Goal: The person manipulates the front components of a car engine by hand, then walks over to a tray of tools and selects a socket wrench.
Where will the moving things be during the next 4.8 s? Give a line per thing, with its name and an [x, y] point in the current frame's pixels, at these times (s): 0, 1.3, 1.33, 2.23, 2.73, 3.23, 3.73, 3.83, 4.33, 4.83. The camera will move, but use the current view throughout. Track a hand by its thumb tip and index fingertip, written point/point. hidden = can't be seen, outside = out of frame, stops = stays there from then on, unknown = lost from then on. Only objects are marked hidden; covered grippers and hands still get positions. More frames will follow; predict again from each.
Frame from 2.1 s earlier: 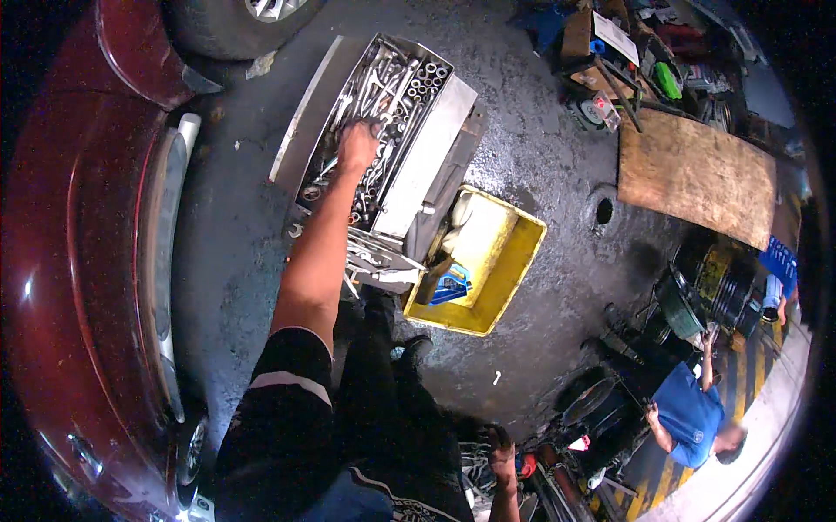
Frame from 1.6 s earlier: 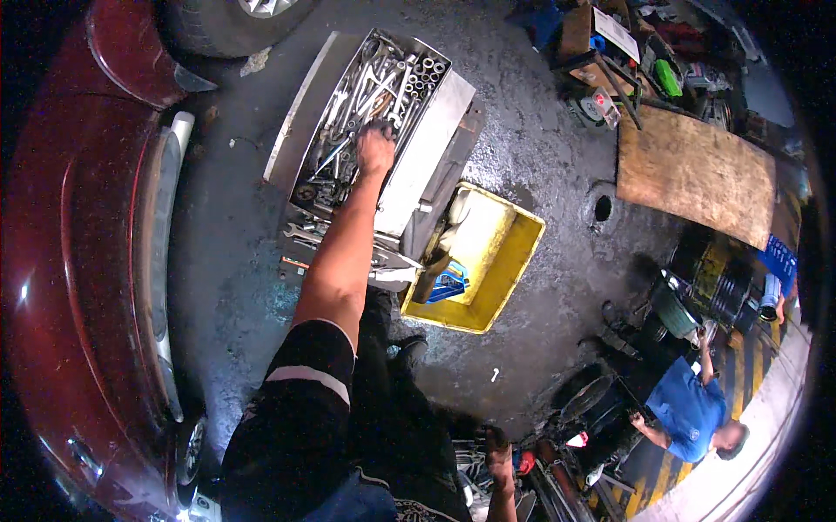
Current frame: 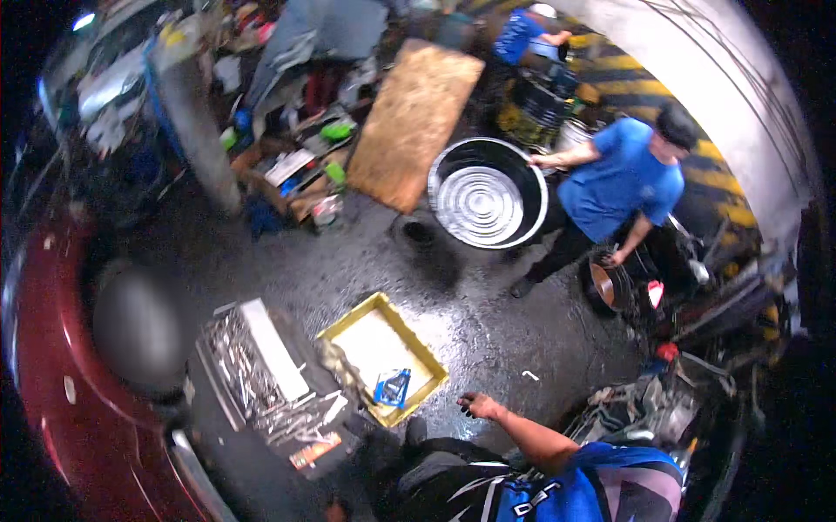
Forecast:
left hand: [346, 487]/[340, 491] outside outside [218, 493]/[213, 499] [231, 412]/[229, 419] [272, 368]/[267, 376] [269, 365]/[266, 373] [263, 361]/[263, 370] [236, 368]/[224, 356] [253, 350]/[253, 342]
right hand: [458, 401]/[460, 403] [437, 471]/[433, 472] [438, 473]/[434, 474] [386, 466]/[384, 466] [304, 418]/[314, 421] [299, 396]/[309, 398] stops

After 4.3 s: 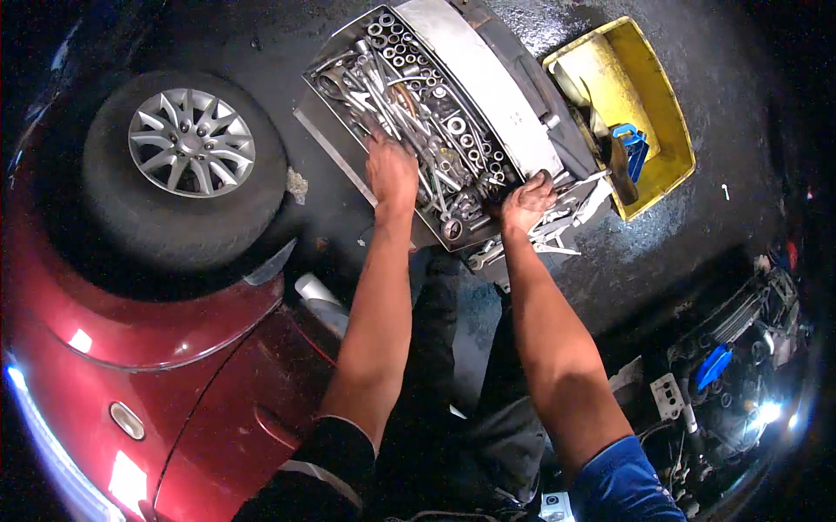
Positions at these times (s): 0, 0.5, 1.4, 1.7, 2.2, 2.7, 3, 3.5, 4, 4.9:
dark metal socket wrench: hidden hidden hidden hidden hidden [465, 190] [450, 153] [475, 156] [471, 188] [468, 206]
left hand: [409, 142]/[371, 125] [438, 94]/[435, 78] [468, 157]/[462, 148] [500, 163]/[491, 153] [492, 192]/[489, 173] [457, 195]/[450, 187] [443, 154]/[434, 150] [489, 166]/[480, 157] [487, 187]/[480, 173] [460, 184]/[476, 185]

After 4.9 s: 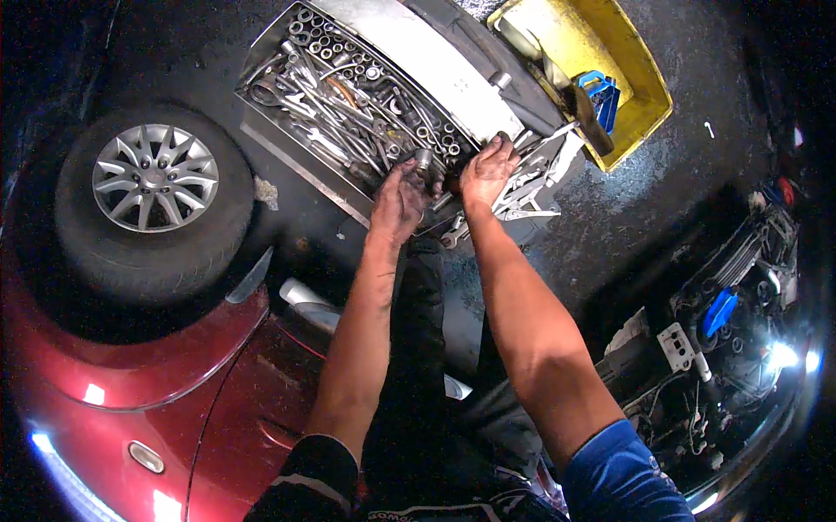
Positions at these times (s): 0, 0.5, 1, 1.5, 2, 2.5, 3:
chrome socket: [423, 161] [406, 222] [389, 283] [553, 226] [691, 176] [756, 150] hidden
dark metal socket wrench: [421, 187] hidden hidden hidden hidden [752, 158] hidden
left hand: [408, 166]/[427, 163] [376, 205]/[394, 200] [405, 277]/[393, 287] [536, 319]/[513, 300] [595, 287]/[588, 273] [750, 165]/[753, 154] unknown
right hand: [494, 140]/[502, 135] [483, 172]/[500, 157] [598, 317]/[598, 309] [614, 341]/[608, 336] [668, 339]/[661, 335] [712, 293]/[705, 289] [731, 268]/[728, 265]

